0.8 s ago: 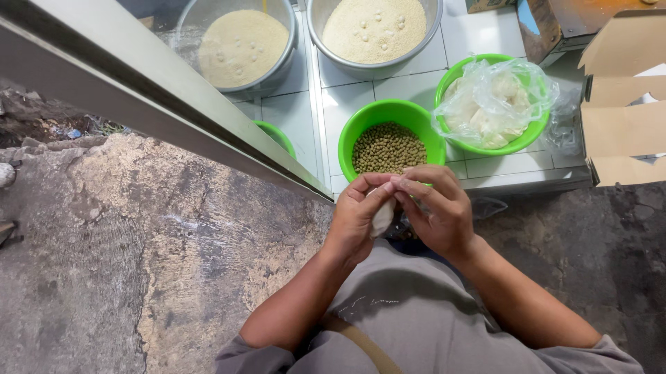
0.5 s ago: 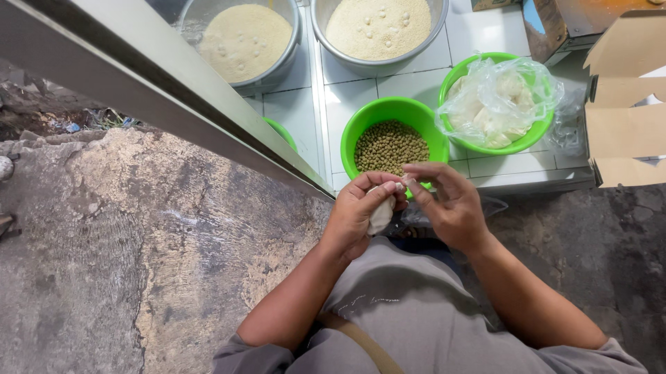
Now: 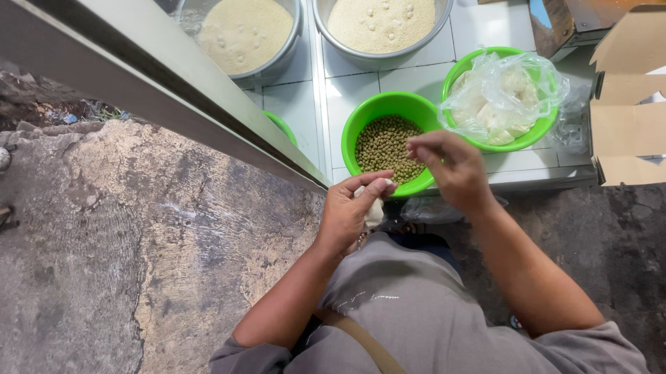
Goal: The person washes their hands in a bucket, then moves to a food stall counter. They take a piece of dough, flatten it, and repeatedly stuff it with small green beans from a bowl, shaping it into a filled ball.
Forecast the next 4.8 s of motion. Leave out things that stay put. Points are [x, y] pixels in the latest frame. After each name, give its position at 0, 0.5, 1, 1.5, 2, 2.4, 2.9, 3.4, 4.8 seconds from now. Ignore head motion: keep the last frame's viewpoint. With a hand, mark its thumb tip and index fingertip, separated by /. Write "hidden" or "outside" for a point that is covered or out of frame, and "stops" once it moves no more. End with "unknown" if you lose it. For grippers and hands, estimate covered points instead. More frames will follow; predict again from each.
piece of white dough: [371, 210] [361, 210] [368, 215] [387, 222] [388, 222] [392, 230] [383, 192] [381, 209] [362, 206]
left hand: [381, 184]/[389, 174] [377, 195]/[382, 182] [374, 186]/[380, 173] [389, 183]/[396, 180] [391, 186]/[398, 173] [399, 195]/[422, 184] [370, 164]/[384, 159] [393, 188]/[398, 179] [367, 184]/[373, 166]
right hand: [416, 154]/[411, 144] [399, 164]/[399, 160] [384, 190]/[383, 181] [399, 197]/[402, 184] [405, 196]/[406, 182] [439, 136]/[455, 99] [407, 190]/[403, 175] [405, 194]/[406, 182] [386, 155]/[385, 144]

